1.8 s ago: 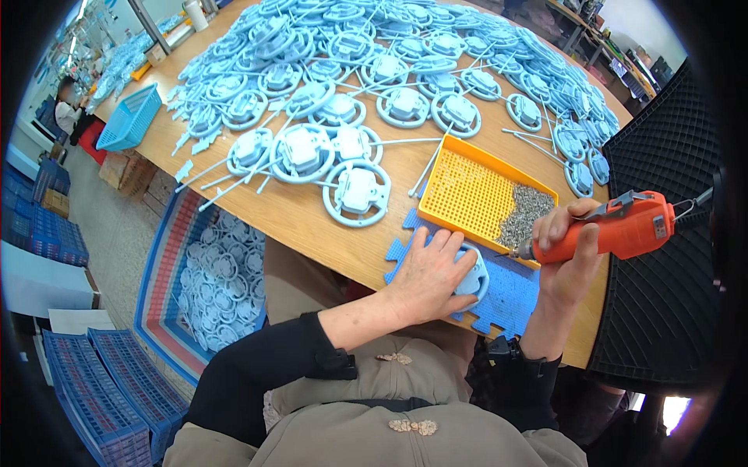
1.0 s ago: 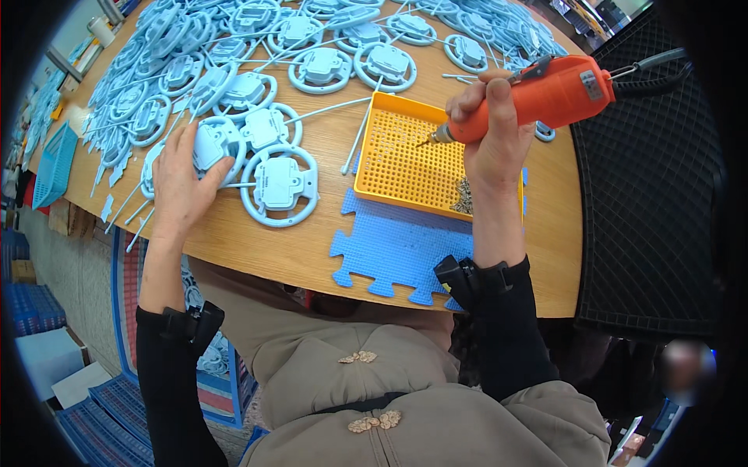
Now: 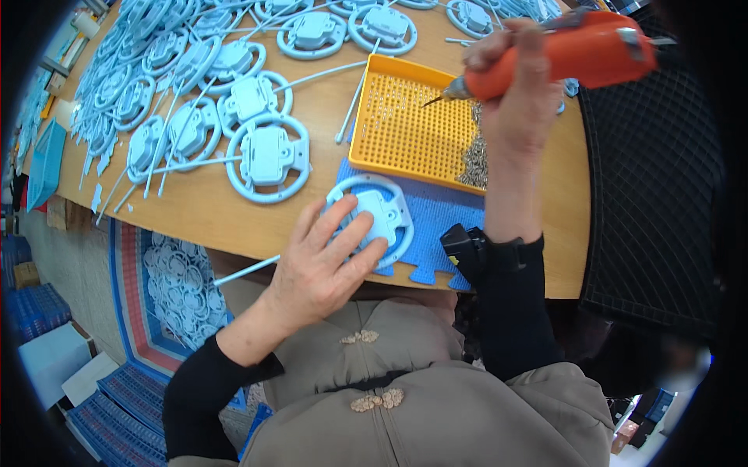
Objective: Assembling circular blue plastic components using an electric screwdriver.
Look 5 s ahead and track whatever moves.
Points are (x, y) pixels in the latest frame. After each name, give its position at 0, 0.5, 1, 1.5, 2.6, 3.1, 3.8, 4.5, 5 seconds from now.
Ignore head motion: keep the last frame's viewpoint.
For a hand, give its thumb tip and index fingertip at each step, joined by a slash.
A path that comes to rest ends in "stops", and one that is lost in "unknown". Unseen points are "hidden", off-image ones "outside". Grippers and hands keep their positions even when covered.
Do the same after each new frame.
orange electric screwdriver: (555, 58) (550, 187) (541, 178) (551, 59) (551, 53) (527, 174) (549, 203) (603, 122) (518, 40)
light blue plastic wheel with stick: (369, 218) (364, 228) (366, 226) (194, 266) hidden hidden hidden hidden hidden
light blue plastic wheel with stick: (268, 156) (268, 156) (268, 156) (268, 156) (366, 214) (372, 215) (373, 214) (267, 267) hidden
left hand: (365, 263)/(381, 244) (367, 255)/(379, 241) (374, 253)/(381, 237) (220, 288)/(204, 247) (380, 248)/(358, 190) (382, 239)/(365, 186) (388, 233)/(364, 186) (279, 283)/(245, 241) (253, 144)/(247, 88)
right hand: (529, 38)/(509, 29) (529, 214)/(463, 138) (447, 219)/(441, 152) (522, 43)/(494, 37) (540, 34)/(498, 21) (529, 198)/(450, 138) (441, 235)/(432, 173) (591, 115)/(546, 84) (473, 22)/(469, 28)

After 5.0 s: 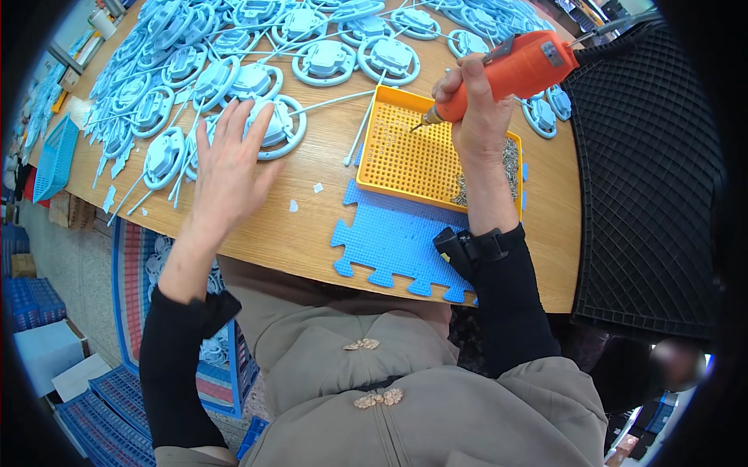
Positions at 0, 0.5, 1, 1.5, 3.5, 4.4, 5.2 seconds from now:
orange electric screwdriver: (508, 76) (505, 74) (504, 73) (538, 85) (488, 66) (484, 210) (491, 224)
light blue plastic wheel with stick: (272, 125) (282, 161) (344, 242) (400, 243) hidden hidden hidden
light blue plastic wheel with stick: (252, 83) (252, 83) (252, 83) (252, 83) (263, 102) (354, 241) (350, 244)
left hand: (269, 162)/(267, 110) (286, 171)/(277, 129) (360, 262)/(325, 221) (396, 287)/(413, 240) (275, 119)/(258, 78) (365, 259)/(364, 205) (377, 255)/(371, 230)
right hand: (469, 61)/(466, 65) (461, 63)/(460, 68) (469, 62)/(460, 66) (513, 71)/(497, 63) (448, 55)/(451, 60) (520, 227)/(427, 152) (566, 263)/(447, 183)

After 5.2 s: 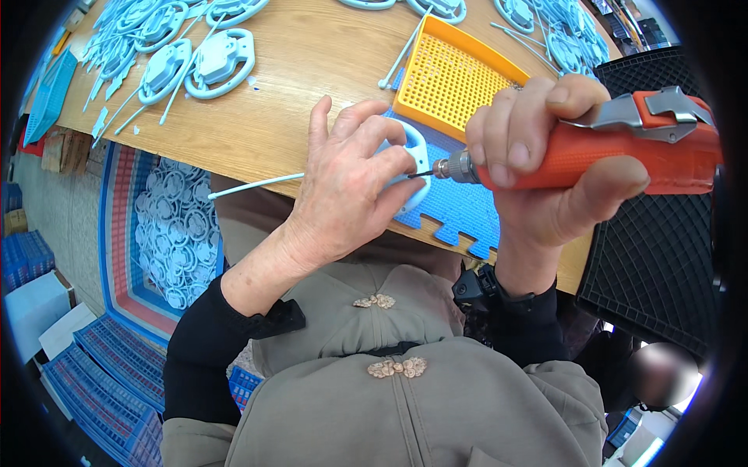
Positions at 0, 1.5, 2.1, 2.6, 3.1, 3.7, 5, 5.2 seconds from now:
orange electric screwdriver: (596, 149) (592, 127) (587, 173) (592, 128) (619, 77) (555, 30) (595, 103) (593, 100)
light blue plastic wheel with stick: (393, 163) (399, 159) (400, 160) (401, 171) (217, 195) hidden hidden hidden
light blue plastic wheel with stick: (220, 62) (220, 62) (220, 62) (220, 62) (220, 62) (223, 60) (393, 156) (395, 156)
left hand: (408, 190)/(409, 157) (416, 191)/(415, 146) (412, 182)/(412, 154) (413, 177)/(413, 149) (246, 220)/(233, 157) (237, 69)/(218, 33) (403, 187)/(387, 122) (407, 186)/(386, 124)
right hand: (653, 212)/(561, 90) (576, 140)/(498, 79) (525, 195)/(496, 113) (452, 172)/(456, 116) (619, 73)/(565, 32) (521, 9)/(508, 11) (557, 112)/(499, 70) (506, 115)/(484, 76)

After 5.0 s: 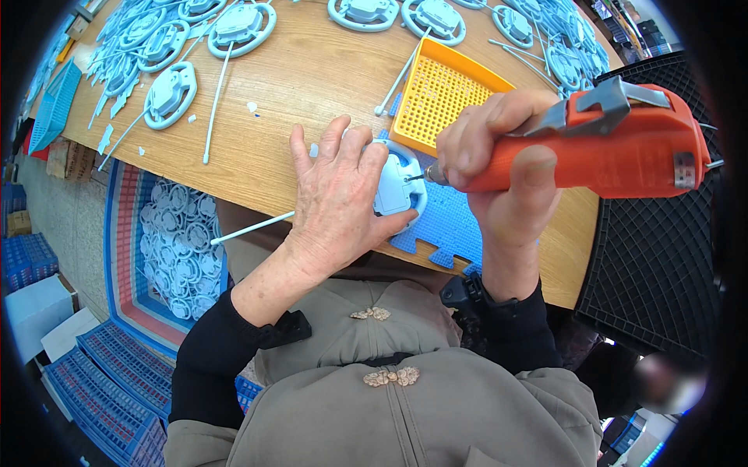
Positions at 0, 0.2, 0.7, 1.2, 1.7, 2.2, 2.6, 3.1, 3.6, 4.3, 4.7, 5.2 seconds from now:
orange electric screwdriver: (584, 146) (583, 143) (587, 76) (546, 43) (562, 54) (579, 134) (577, 123) (570, 61) (543, 46) (614, 135) (592, 168) (582, 149)
light blue plastic wheel with stick: (389, 184) (392, 184) (232, 238) hidden hidden hidden hidden hidden hidden hidden hidden hidden
light blue plastic wheel with stick: (242, 27) (242, 27) (242, 27) (241, 23) (298, 79) (385, 186) (388, 190) (203, 210) hidden hidden hidden hidden
light blue plastic wheel with stick: (169, 93) (169, 93) (169, 93) (169, 93) (169, 93) (169, 93) (169, 93) (169, 93) (173, 89) (384, 192) stops
left hand: (400, 212)/(383, 150) (403, 211)/(383, 152) (249, 268)/(229, 205) (258, 34)/(221, 3) (300, 104)/(287, 52) (385, 210)/(397, 162) (390, 211)/(400, 169) (208, 231)/(198, 178) (180, 107)/(158, 70) (396, 220)/(389, 158) stops
right hand: (542, 162)/(489, 110) (490, 167)/(474, 116) (574, 64)/(527, 39) (505, 24)/(490, 26) (524, 34)/(504, 32) (546, 142)/(482, 95) (437, 135)/(461, 108) (543, 36)/(514, 30) (495, 26)/(488, 33) (636, 131)/(553, 76) (549, 174)/(492, 118) (484, 168)/(463, 120)

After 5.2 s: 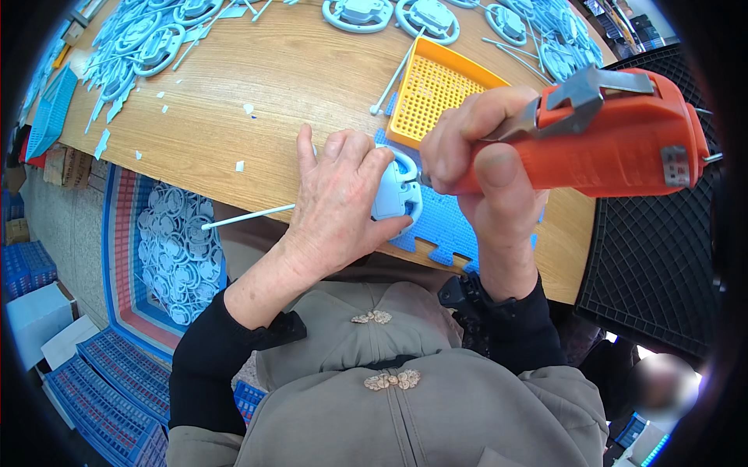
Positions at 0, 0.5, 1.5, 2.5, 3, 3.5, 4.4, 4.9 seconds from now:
orange electric screwdriver: (579, 140) (594, 179) (612, 208) (579, 140) (562, 96) (612, 103) (643, 155) (631, 150)
light blue plastic wheel with stick: (358, 12) (358, 12) (358, 12) (358, 12) (358, 12) (358, 12) (358, 12) (259, 92)
light blue plastic wheel with stick: (427, 20) (427, 20) (427, 20) (427, 20) (427, 20) (427, 20) (427, 20) (382, 27)
light blue plastic wheel with stick: outside outside outside outside outside outside outside (318, 30)
left hand: (398, 217)/(390, 159) (404, 206)/(408, 196) (406, 220)/(405, 191) (408, 192)/(401, 183) (410, 209)/(407, 175) (235, 235)/(220, 184) (403, 10)/outside (309, 79)/(338, 34)
right hand: (482, 161)/(459, 116) (640, 212)/(550, 120) (628, 266)/(546, 158) (517, 169)/(477, 116) (458, 169)/(431, 116) (609, 117)/(559, 66) (641, 188)/(600, 126) (632, 186)/(593, 115)

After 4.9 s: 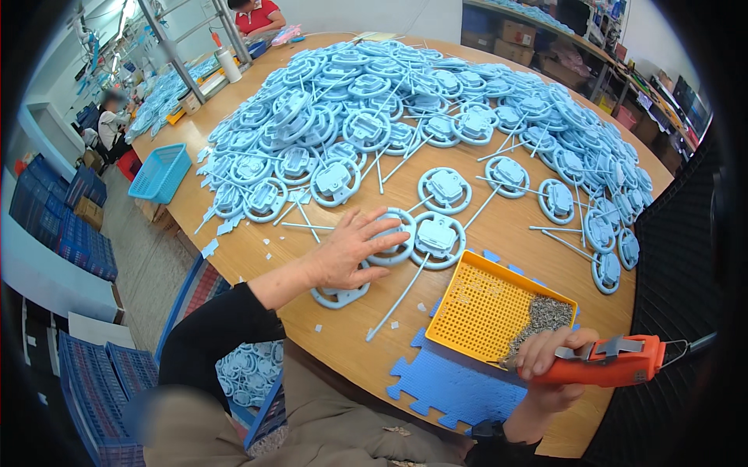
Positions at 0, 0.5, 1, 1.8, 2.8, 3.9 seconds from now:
orange electric screwdriver: (596, 362) (591, 361) (587, 346) (591, 327) (566, 272) (589, 325)
light blue plastic wheel with stick: (339, 283) (318, 288) stops
light blue plastic wheel with stick: (388, 236) (374, 254) stops
light blue plastic wheel with stick: (335, 181) (353, 190) (349, 244) (349, 244) (394, 368) (421, 374)
left hand: (379, 270)/(405, 237) (359, 212)/(350, 169) (237, 238)/(200, 215) (245, 210)/(210, 192) (384, 381)/(408, 351) (426, 393)/(429, 355)
right hand: (583, 394)/(572, 334) (581, 388)/(572, 327) (581, 371)/(570, 314) (592, 359)/(575, 282) (530, 259)/(536, 253) (586, 318)/(567, 279)

